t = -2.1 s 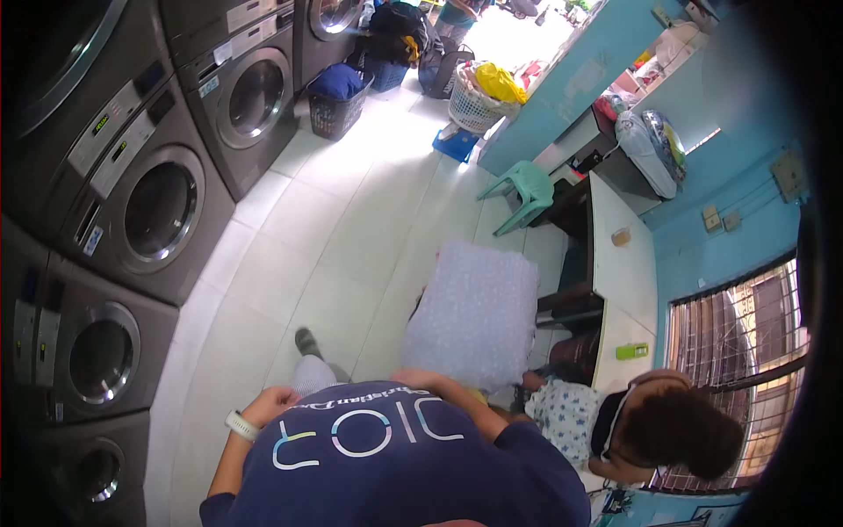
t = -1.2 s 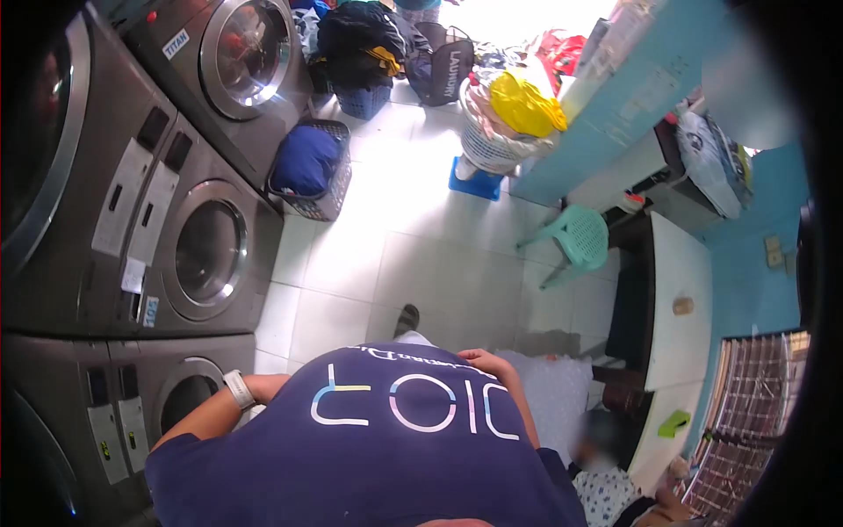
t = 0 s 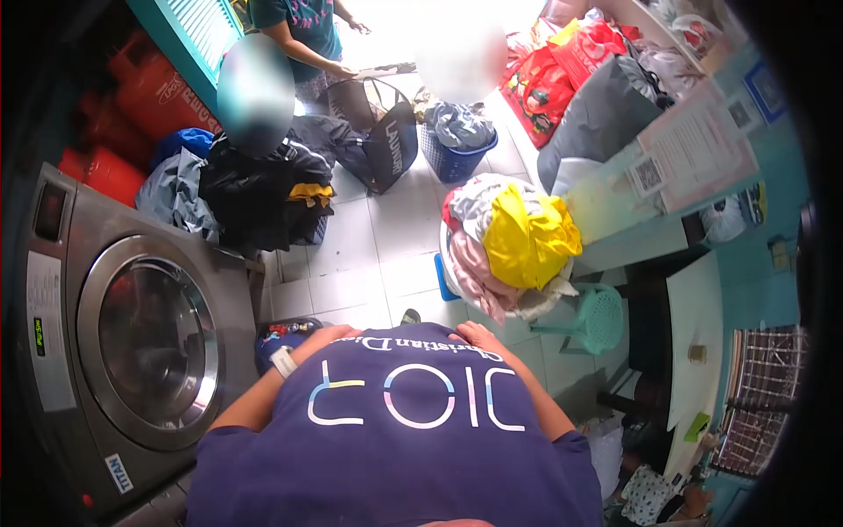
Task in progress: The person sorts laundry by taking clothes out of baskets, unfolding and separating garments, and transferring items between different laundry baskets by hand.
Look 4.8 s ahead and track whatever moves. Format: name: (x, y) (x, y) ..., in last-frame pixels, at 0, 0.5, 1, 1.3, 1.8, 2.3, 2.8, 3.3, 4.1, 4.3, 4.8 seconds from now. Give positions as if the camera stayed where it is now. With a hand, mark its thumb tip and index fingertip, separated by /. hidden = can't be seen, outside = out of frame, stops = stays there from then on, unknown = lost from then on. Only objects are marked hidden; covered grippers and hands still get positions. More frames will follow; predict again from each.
yellow shirt: (531, 237) (531, 237) (531, 237) (531, 237) (533, 229) (591, 231) (609, 207) (546, 219) (522, 194) stops
cream white garment: (479, 208) (479, 208) (479, 208) (479, 208) (479, 208) (479, 208) (479, 208) (479, 208) (563, 179) (561, 190) (526, 226)
left hand: (356, 332)/(357, 340) (319, 222)/(317, 228) (301, 177)/(302, 172) (327, 188)/(327, 181) (371, 195)/(372, 186) (382, 191)/(383, 184) (382, 194)/(382, 186) (379, 193)/(379, 185) (366, 194)/(366, 187) stops
right hand: (450, 338)/(456, 338) (405, 231)/(413, 241) (378, 205)/(390, 207) (410, 218)/(419, 221) (514, 235)/(526, 234) (636, 271)/(640, 275) (695, 230)/(700, 238) (583, 228)/(591, 234) (624, 200)/(626, 206) (622, 217)/(623, 225) (544, 277)/(546, 286)

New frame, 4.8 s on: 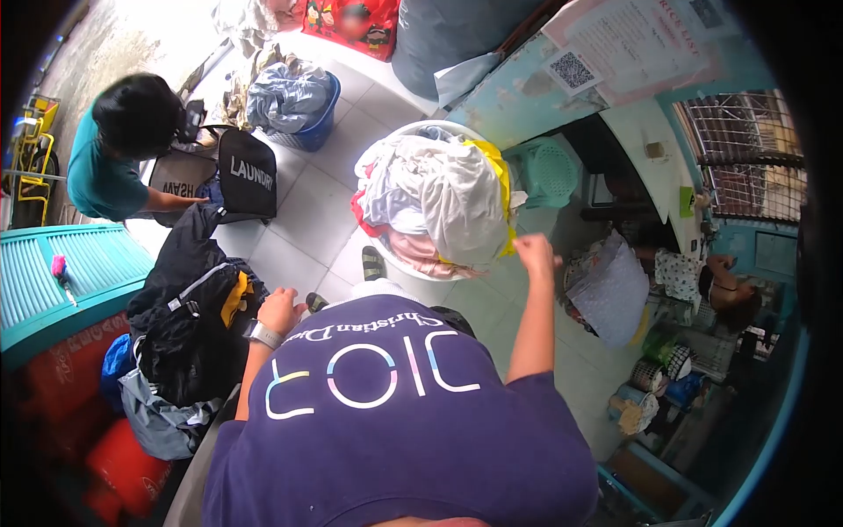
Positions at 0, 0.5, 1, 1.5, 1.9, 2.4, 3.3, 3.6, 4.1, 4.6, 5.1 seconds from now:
yellow shirt: (501, 184) (501, 184) (501, 184) (501, 184) (501, 184) (501, 184) (491, 181) (468, 142) stops
cream white garment: (460, 198) (444, 194) (488, 214) (441, 302) (458, 177) (420, 138) (261, 83) outside hidden hidden hidden
pale gray-white shorts: (393, 200) (393, 200) (393, 200) (393, 200) (393, 200) (393, 200) (393, 200) (393, 200) (410, 164) (437, 150) (457, 83)
left hand: (303, 306)/(294, 296) (294, 311)/(285, 301) (301, 294)/(295, 282) (353, 266)/(354, 232) (354, 204)/(356, 191) (332, 173)/(326, 163) (243, 6)/(242, 11) outside (370, 226)/(369, 223) (403, 185)/(410, 158) (412, 64)/(428, 50)
right hand: (512, 244)/(519, 247) (473, 163)/(478, 158) (618, 192)/(618, 181) (698, 253)/(718, 247) unknown

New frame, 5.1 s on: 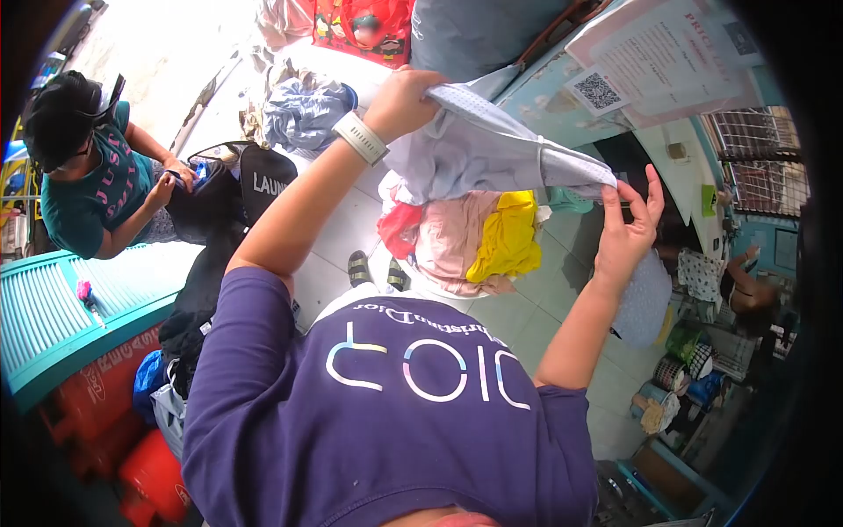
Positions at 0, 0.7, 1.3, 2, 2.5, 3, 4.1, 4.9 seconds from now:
pale gray-white shorts: (487, 152) (483, 166) (475, 87) (376, 217) (300, 142) hidden hidden hidden
light blue shirt: (307, 112) (307, 112) (307, 112) (307, 112) (307, 112) (307, 112) (307, 112) (284, 55)
blue and black garment: (198, 178) (198, 178) (198, 178) (198, 178) (198, 178) (198, 178) (289, 121) (319, 143)
left hand: (434, 101)/(449, 84) (457, 151)/(476, 115) (396, 176)/(414, 146) (368, 212)/(374, 209) (260, 81)/(272, 81) (358, 126)/(362, 122) (286, 130)/(283, 128) (256, 38)/(261, 31)
right hand: (607, 186)/(613, 183) (505, 169)/(506, 132) (495, 89)/(491, 50) (390, 262)/(383, 254) (452, 258)/(453, 242) (471, 269)/(473, 257) (450, 221)/(463, 215) (351, 144)/(358, 128)

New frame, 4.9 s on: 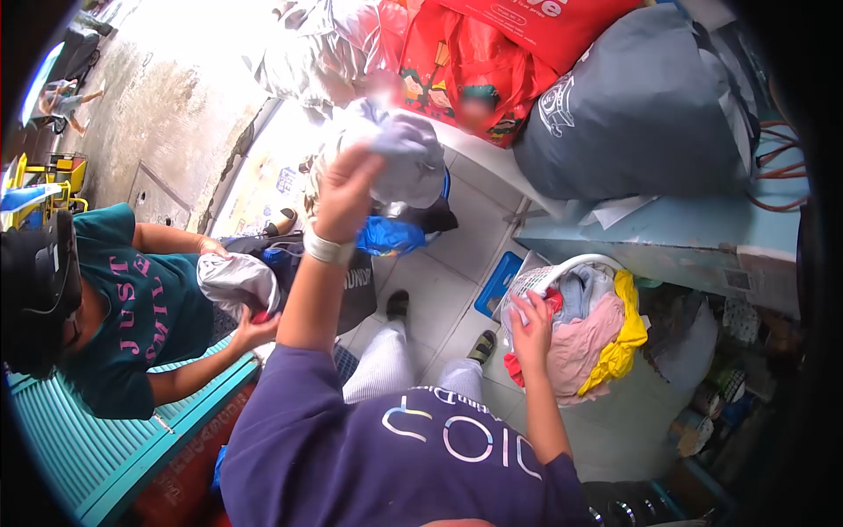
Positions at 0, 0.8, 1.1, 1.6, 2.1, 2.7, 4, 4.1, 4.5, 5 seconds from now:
yellow shirt: (622, 332) (622, 332) (622, 332) (622, 332) (629, 339) (666, 390) (638, 390) (647, 392) (651, 415) (646, 406)
light blue shirt: (393, 155) (495, 318) (484, 286) (475, 268) (532, 356) (596, 381) (693, 420) (678, 390) (678, 398) (679, 390)
pink garment: (580, 348) (580, 348) (584, 344) (597, 368) (589, 365) (633, 400) (630, 421) (638, 411) (644, 414) (638, 408)
gray garment: hidden hidden hidden hidden hidden hidden hidden (608, 435) (573, 373) (651, 427)
left hand: (385, 169)/(390, 152) (466, 274)/(478, 270) (466, 252)/(473, 248) (458, 238)/(460, 225) (559, 345)/(552, 346) (601, 407)/(608, 393) (684, 438)/(689, 433) (644, 405)/(645, 401) (563, 384)/(555, 378) (634, 435)/(639, 430)
right hand: (510, 315)/(518, 294) (529, 352)/(523, 335) (566, 367)/(577, 368) (598, 411)/(597, 411) (614, 377)/(619, 380) (706, 439)/(707, 430) (682, 406)/(696, 392) (689, 407)/(700, 396) (693, 422)/(705, 414) (686, 415)/(696, 406)

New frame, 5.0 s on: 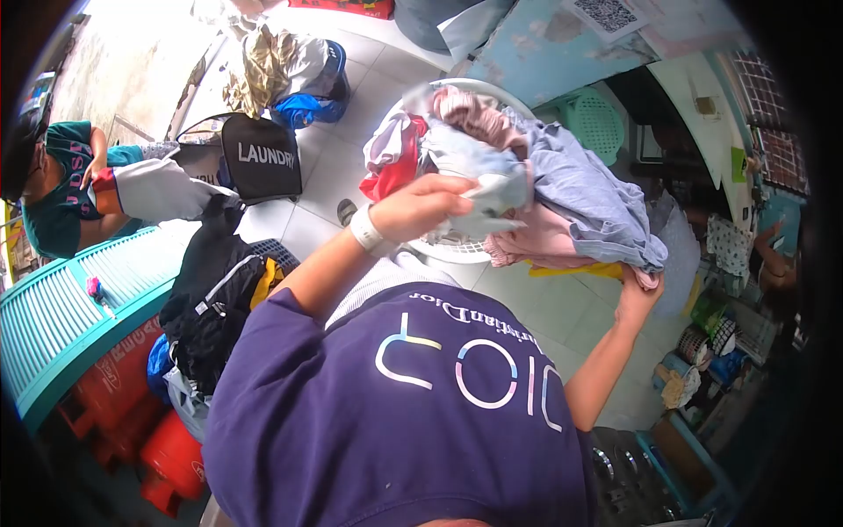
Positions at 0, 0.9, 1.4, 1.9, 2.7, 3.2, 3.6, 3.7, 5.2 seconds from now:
yellow shirt: (577, 270) (546, 273) (533, 278) (522, 283) (558, 287) (516, 219) (528, 196) (544, 209) (362, 295)
light blue shirt: (590, 195) (537, 195) (508, 152) (520, 169) (563, 195) (484, 137) (461, 134) stops
pink garment: (537, 238) (523, 251) (524, 261) (525, 270) (516, 219) (474, 202) (490, 217) (490, 217) hidden
white and red shirt: (396, 155) (416, 147) (462, 192) (464, 195) (373, 109) (266, 149) (286, 157) (295, 155) (512, 180)
gray garment: (481, 178) (441, 238) stops
left hand: (466, 207)/(485, 211) (435, 168)/(438, 158) (582, 288)/(576, 280) (517, 242)/(522, 233) (325, 96)/(340, 83) (185, 144)/(187, 127) (205, 158)/(210, 141) (214, 154)/(220, 135) (567, 192)/(574, 162)
right hand: (626, 258)/(644, 247) (580, 258)/(595, 244) (562, 263)/(573, 251) (551, 267)/(568, 252) (644, 243)/(668, 222) (534, 180)/(546, 170) (535, 214)/(545, 186) (575, 221)/(581, 200) (549, 190)/(564, 162)

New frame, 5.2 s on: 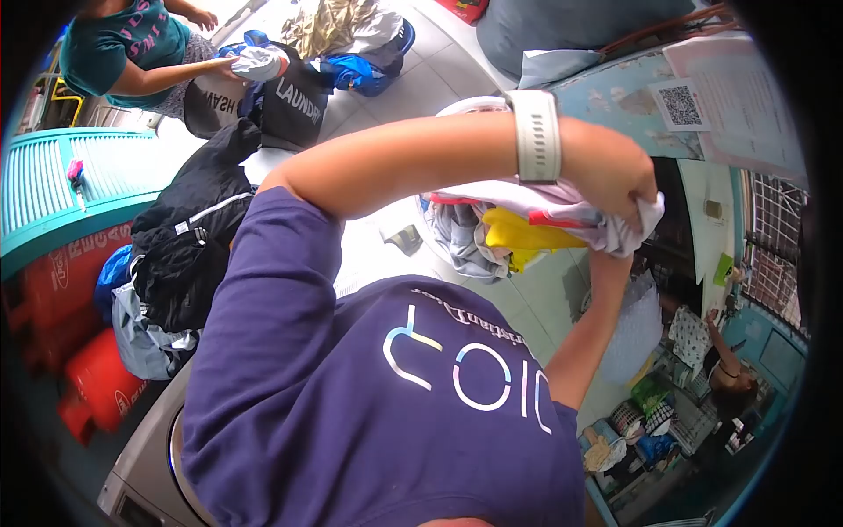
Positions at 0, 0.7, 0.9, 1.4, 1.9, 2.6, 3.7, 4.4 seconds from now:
yellow shirt: (524, 235) (524, 235) (524, 235) (524, 235) (524, 235) (524, 235) (527, 225) (513, 213)
white and red shirt: (553, 208) (516, 188) (500, 188) stops
white shorts with orange, teal and blue panels: (254, 62) (254, 62) (254, 62) (293, 77) (519, 131) (549, 199) (453, 169) (445, 171)
left hand: (640, 229)/(642, 210) (556, 221)/(565, 205) (445, 148)/(442, 136) (290, 77)/(283, 81) (430, 112)/(440, 94) (478, 230)/(491, 212) (446, 202)/(450, 173) (405, 231)/(414, 216)
right hand: (588, 228)/(606, 209) (594, 256)/(594, 238) (579, 261)/(588, 242) (556, 352)/(538, 286) (457, 502)/(447, 479) (549, 242)/(564, 234) (499, 261)/(502, 234) (491, 249)/(498, 237)

